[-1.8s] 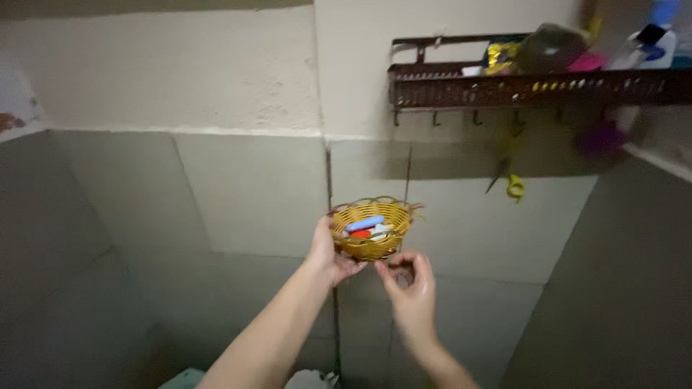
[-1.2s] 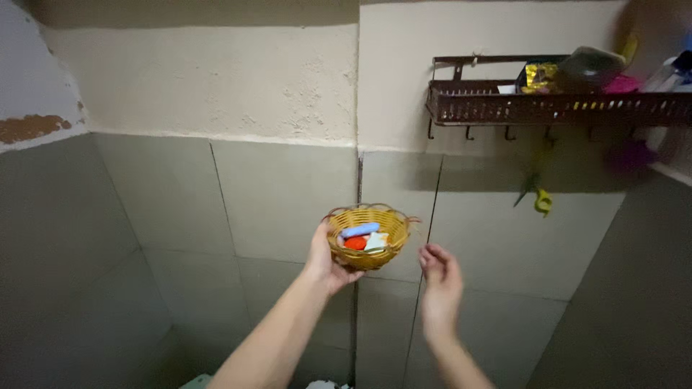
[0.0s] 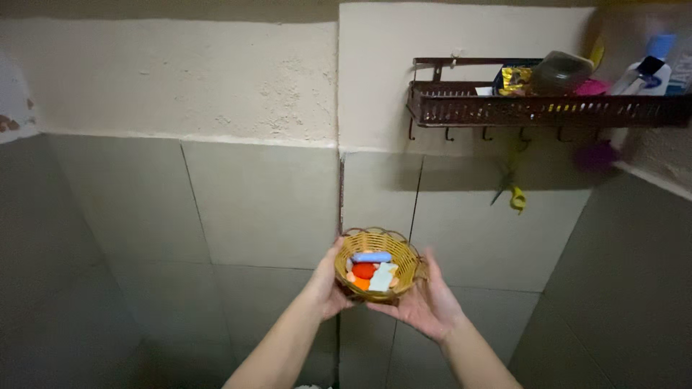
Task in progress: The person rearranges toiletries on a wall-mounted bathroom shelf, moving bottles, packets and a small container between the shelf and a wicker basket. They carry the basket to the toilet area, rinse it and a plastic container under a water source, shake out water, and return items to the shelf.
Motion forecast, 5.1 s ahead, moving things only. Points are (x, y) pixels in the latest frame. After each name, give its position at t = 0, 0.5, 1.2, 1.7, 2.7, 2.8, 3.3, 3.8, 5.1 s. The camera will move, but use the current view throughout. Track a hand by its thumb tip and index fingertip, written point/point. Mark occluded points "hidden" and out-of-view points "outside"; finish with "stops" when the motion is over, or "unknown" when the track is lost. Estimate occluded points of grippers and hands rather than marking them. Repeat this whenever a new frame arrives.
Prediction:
yellow wicker basket: (376, 266) (415, 258) (423, 114) (413, 65) (404, 79) (406, 78) (427, 74) (456, 61) (460, 83)
left hand: (344, 226)/(377, 246) (378, 277)/(367, 285) (374, 100)/(383, 113) (363, 49)/(362, 71) (355, 62)/(353, 84) (358, 62)/(357, 82) (379, 54)/(382, 80) (405, 58)/(403, 88) (412, 97)/(407, 99)
right hand: (421, 248)/(379, 251) (451, 245)/(416, 248) (516, 71)/(460, 119) (446, 113)/(431, 110) (446, 103)/(443, 111) (453, 98)/(450, 104) (444, 13)/(432, 23) (493, 66)/(469, 64) (554, 78)/(566, 82)

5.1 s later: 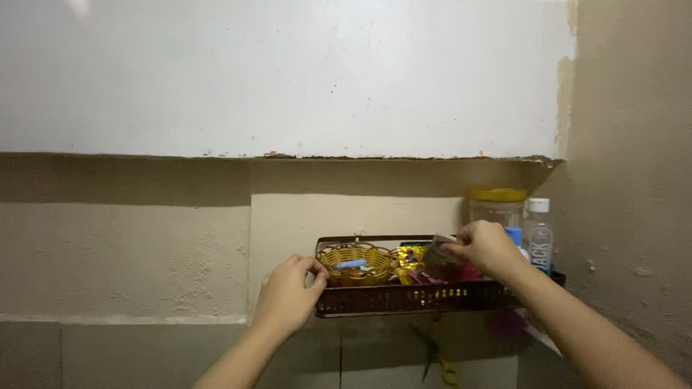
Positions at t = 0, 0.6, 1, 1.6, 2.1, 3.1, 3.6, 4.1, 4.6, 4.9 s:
smoky plastic container with beige rim: (443, 254) (432, 254) (434, 229) (429, 234) (448, 244) (373, 217) (370, 219) (404, 215) (462, 204) (497, 174)
blue Palmolive sachet: hidden hidden hidden hidden hidden (418, 241) (433, 220) (451, 266) stops
left hand: (322, 277)/(320, 276) (371, 267)/(367, 266) (381, 254)/(377, 243) (366, 246)/(366, 239) (441, 250)/(428, 211) (383, 218)/(353, 202) (377, 218)/(351, 200) (388, 194)/(397, 218) (431, 190)/(455, 213) (445, 271)/(436, 264)
right hand: (449, 252)/(461, 255) (426, 280)/(434, 234) (437, 227)/(422, 222) (441, 217)/(432, 230) (461, 235)/(464, 234) (444, 240)/(436, 239) (443, 221)/(444, 216) (441, 234)/(444, 203) (467, 222)/(465, 181) (514, 192)/(497, 154)

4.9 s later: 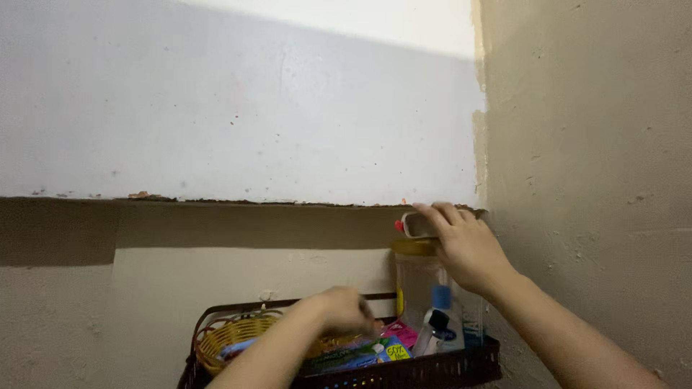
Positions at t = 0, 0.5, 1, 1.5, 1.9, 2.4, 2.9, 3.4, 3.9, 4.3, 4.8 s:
smoky plastic container with beige rim: (422, 225) (411, 234) (418, 236) stops
blue Palmolive sachet: (365, 352) (366, 350) (359, 307) (372, 319) (380, 329) (380, 324) (367, 270) (314, 266) (256, 332) (287, 330) (281, 334)
gold foil sachet: (337, 323) (337, 323) (340, 321) (342, 320) (344, 318) (339, 261) (319, 277) (295, 286) (263, 350) hidden hidden
pink Sunsilk sachet: (400, 334) (400, 334) (400, 334) (400, 334) (400, 334) (400, 334) (400, 334) (400, 334) (400, 334) (400, 334) (372, 346)
left hand: (374, 334)/(366, 325) (347, 375)/(342, 346) (356, 297)/(345, 286) (332, 337)/(328, 322) (325, 324)/(329, 315) (323, 253)/(314, 246) (310, 268)/(305, 269) (244, 257)/(255, 257) (199, 266)/(211, 267) (306, 305)/(306, 301) (302, 309)/(307, 304)
right hand: (440, 244)/(422, 204) (414, 262)/(410, 222) (383, 298)/(378, 289) (394, 304)/(388, 298) (396, 308)/(393, 303) (398, 301)/(391, 291) (392, 261)/(388, 263) (332, 256)/(333, 259) (272, 313)/(280, 310) (352, 329)/(347, 320) (384, 365)/(360, 330)

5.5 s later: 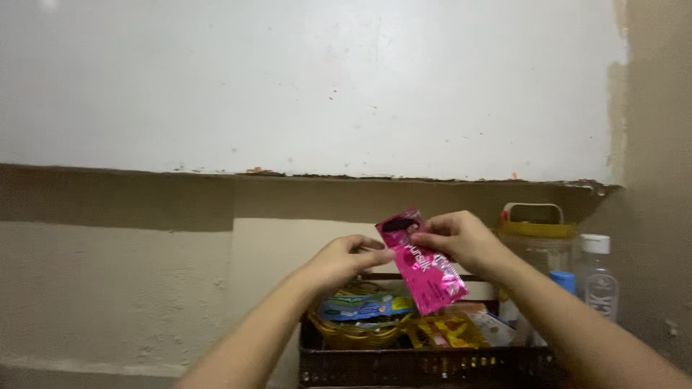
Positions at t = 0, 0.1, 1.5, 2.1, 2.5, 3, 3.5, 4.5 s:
blue Palmolive sachet: (362, 306) (362, 306) (358, 243) (344, 242) (322, 242) (283, 237) (269, 239) (318, 246)
pink Sunsilk sachet: (421, 261) (402, 262) (320, 271) (372, 259) (355, 284) (324, 259) (309, 259) (358, 279)
gold Keratin sachet: (446, 332) (446, 332) (446, 332) (446, 332) (450, 332) (411, 247) (355, 282) (363, 315)
white and blue sachet: (492, 327) (492, 327) (492, 327) (492, 327) (492, 327) (492, 327) (492, 327) (443, 337)
left hand: (383, 257)/(379, 257) (381, 253)/(376, 253) (322, 255)/(334, 257) (352, 248)/(357, 248) (323, 240)/(335, 242) (287, 247)/(290, 250) (273, 249)/(276, 251) (319, 256)/(321, 258)
right hand: (417, 241)/(416, 245) (402, 245)/(401, 246) (367, 232)/(366, 225) (446, 314)/(434, 299) (445, 329)/(440, 310) (436, 241)/(440, 238) (385, 273)/(391, 271) (474, 350)/(445, 326)

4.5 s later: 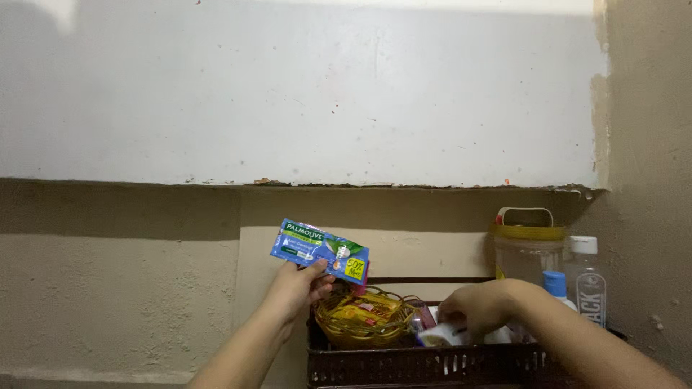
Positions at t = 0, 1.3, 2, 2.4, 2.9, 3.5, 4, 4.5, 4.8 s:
blue Palmolive sachet: (320, 252) (324, 246) (329, 246) (329, 241) (348, 263) (373, 254) (399, 264) (376, 264) (395, 288)
pink Sunsilk sachet: (362, 281) (351, 280) (360, 283) (360, 274) (367, 306) (352, 269) (368, 271) (361, 280) (365, 266)
white and blue sachet: (443, 334) (397, 218) (382, 231) (381, 246) (370, 246) (358, 245) (339, 228) (340, 232) hidden
left hand: (321, 261)/(322, 263) (323, 260)/(329, 255) (328, 260)/(336, 255) (330, 255)/(337, 250) (346, 285)/(339, 264) (350, 261)/(356, 251) (356, 262)/(299, 227) (345, 253)/(329, 225) (344, 253)/(334, 227)
right hand: (472, 348)/(444, 326) (421, 227)/(408, 232) (390, 241)/(385, 246) (374, 265)/(361, 260) (367, 265)/(379, 261) (390, 247)/(368, 249) (387, 271)/(382, 258) (370, 277)/(360, 245) (372, 264)/(361, 241)

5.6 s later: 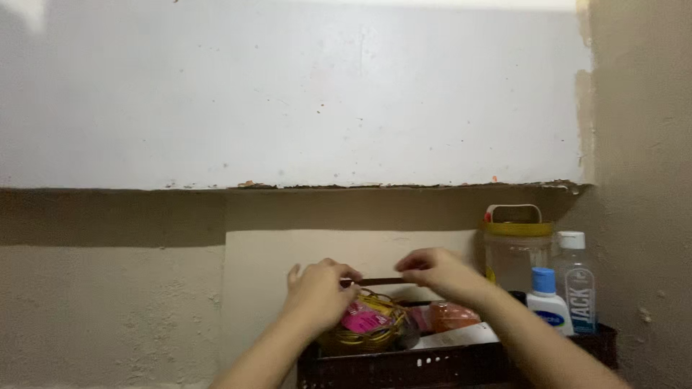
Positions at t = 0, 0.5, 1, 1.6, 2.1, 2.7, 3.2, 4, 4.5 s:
smoky plastic container with beige rim: (512, 214) (512, 214) (512, 214) (512, 214) (508, 213) (480, 203) (396, 230) (373, 258) (410, 264)
pink Sunsilk sachet: (361, 318) (346, 309) stops
orange soap bar: (454, 316) (447, 317) (440, 311) (565, 194) (606, 186) (581, 191) (542, 205) (498, 221) (498, 221)
smoky plastic container lid: (407, 332) (407, 332) (407, 332) (407, 332) (407, 332) (407, 332) (407, 332) (411, 321) (463, 255)
left hand: (360, 292)/(358, 284) (410, 296)/(405, 285) (365, 286)/(365, 279) (437, 266)/(438, 252) (485, 236)/(489, 210) (462, 234)/(453, 194) (389, 250)/(373, 221) (369, 238)/(358, 250) (410, 251)/(368, 246)
right hand: (404, 280)/(399, 274) (450, 324)/(440, 325) (448, 309)/(434, 302) (553, 212)/(555, 193) (592, 204)/(597, 181) (574, 206)/(577, 182) (476, 224)/(475, 208) (414, 337)/(413, 321) (458, 277)/(460, 278)

